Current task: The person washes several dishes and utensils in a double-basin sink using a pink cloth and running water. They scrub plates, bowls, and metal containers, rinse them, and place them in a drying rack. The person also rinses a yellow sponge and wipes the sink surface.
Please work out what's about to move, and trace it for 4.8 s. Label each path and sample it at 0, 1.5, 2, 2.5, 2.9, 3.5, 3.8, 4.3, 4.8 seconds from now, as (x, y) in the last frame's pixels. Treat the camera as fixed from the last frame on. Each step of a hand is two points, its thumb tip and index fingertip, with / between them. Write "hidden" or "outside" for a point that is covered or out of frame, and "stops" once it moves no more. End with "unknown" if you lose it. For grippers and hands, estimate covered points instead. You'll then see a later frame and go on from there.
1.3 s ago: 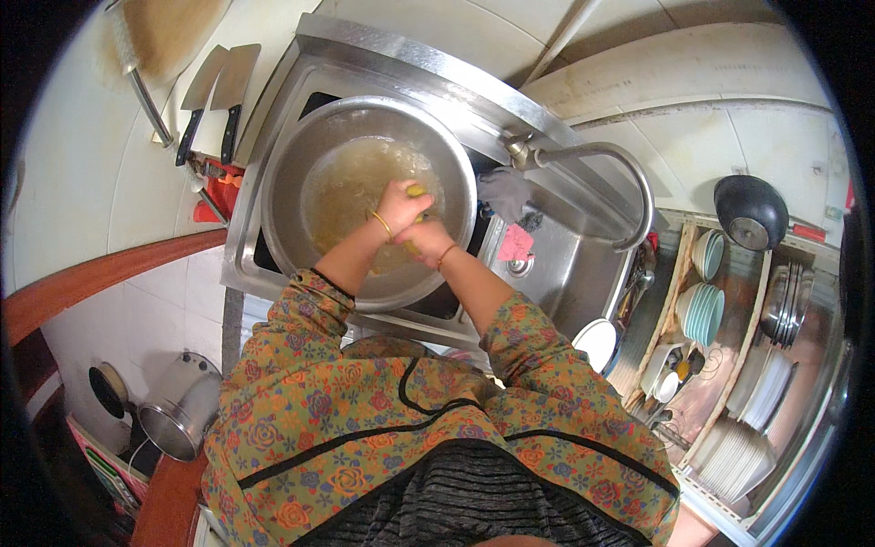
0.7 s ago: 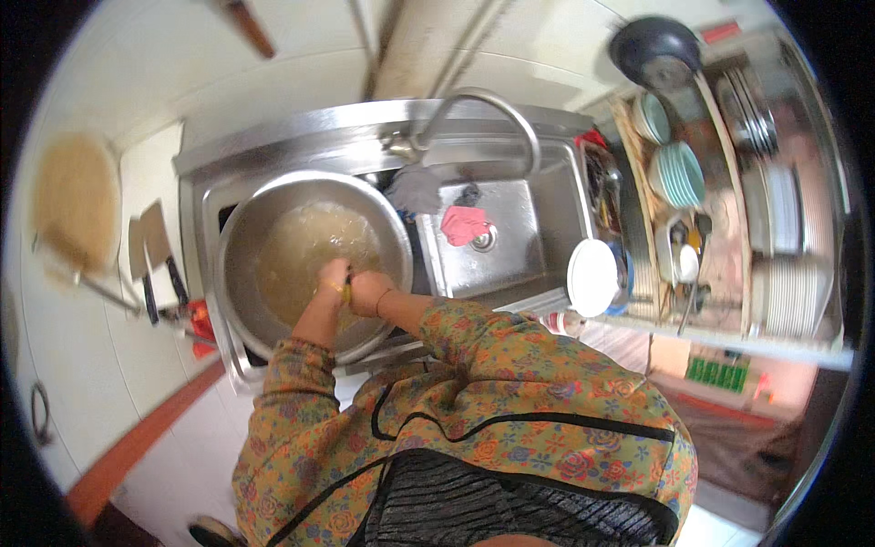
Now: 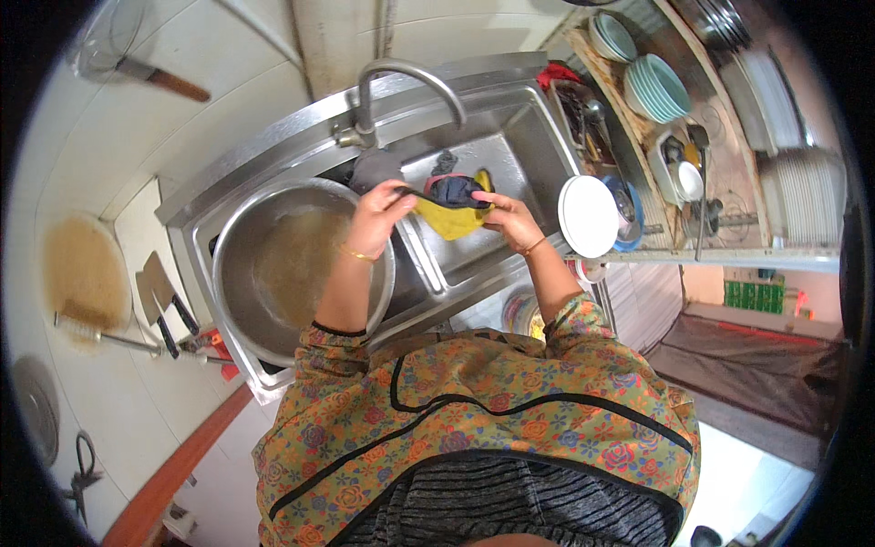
yellow and dark grey cleaning cloth: (448, 209) (457, 177) (465, 144) (464, 137) (486, 153) (481, 156) (488, 151) (502, 142) hidden
left hand: (413, 203)/(411, 194) (412, 185)/(403, 169) (456, 170)/(449, 164) (484, 147)/(463, 133) (465, 126)/(466, 127) (468, 129)/(463, 127) (492, 138)/(483, 128) (500, 147)/(495, 129) (495, 140)/(496, 138)
right hand: (485, 219)/(473, 197) (487, 141)/(484, 138) (492, 117)/(484, 111) (485, 134)/(490, 124) (486, 146)/(486, 139) (493, 136)/(466, 135) (487, 148)/(463, 146) (500, 135)/(475, 134) (488, 134)/(471, 132)

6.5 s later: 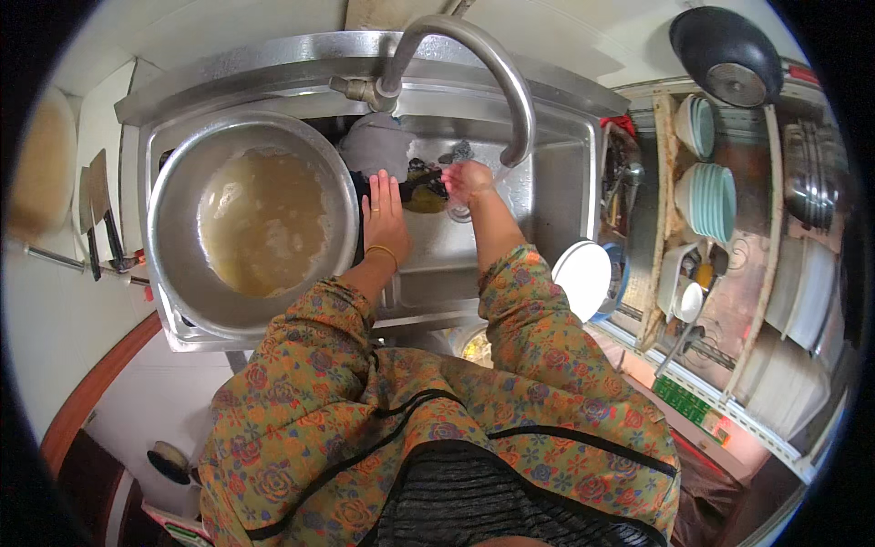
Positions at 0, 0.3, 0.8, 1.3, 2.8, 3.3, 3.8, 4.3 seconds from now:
pink cloth: (455, 186) (468, 187) (446, 205) (441, 166) (450, 139) (434, 131) (462, 145) (415, 132)
left hand: (396, 218)/(390, 178) (390, 219)/(384, 178) (384, 218)/(377, 180) (431, 156)/(435, 155) (478, 161)/(478, 143) (462, 140)/(453, 144) (494, 161)/(492, 157) (429, 113)/(433, 121)
right hand: (458, 164)/(449, 169) (425, 178)/(423, 171) (441, 217)/(445, 219) (463, 189)/(472, 177) (462, 148)/(460, 147) (438, 138)/(432, 127) (461, 145)/(438, 138) (425, 134)/(412, 142)

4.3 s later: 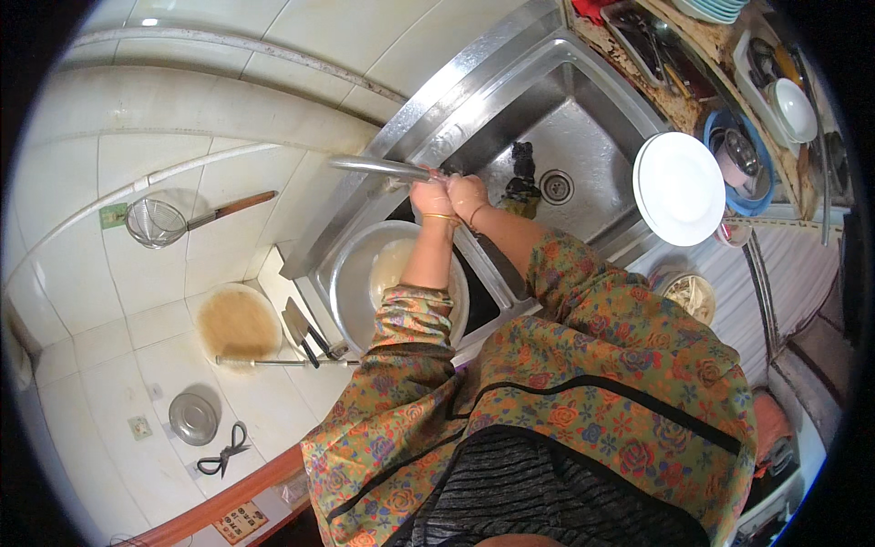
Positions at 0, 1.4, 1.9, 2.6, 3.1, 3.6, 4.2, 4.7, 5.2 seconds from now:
pink cloth: (443, 179) (460, 188) (464, 175) (469, 182) (472, 171) (457, 176) (466, 165) (451, 167) (467, 162)
left hand: (427, 167)/(436, 168) (447, 190)/(445, 186) (450, 183)/(454, 181) (474, 170)/(482, 169) (473, 170)/(478, 178) (445, 169)/(456, 161) (469, 176)/(462, 155) (451, 165)/(451, 164) (467, 170)/(472, 159)
right hand: (439, 179)/(445, 187) (458, 174)/(445, 165) (460, 179)/(451, 163) (442, 197)/(437, 188) (479, 151)/(468, 152) (459, 156)/(450, 157) (462, 157)/(452, 162) (466, 163)/(440, 178) (465, 162)/(452, 170)

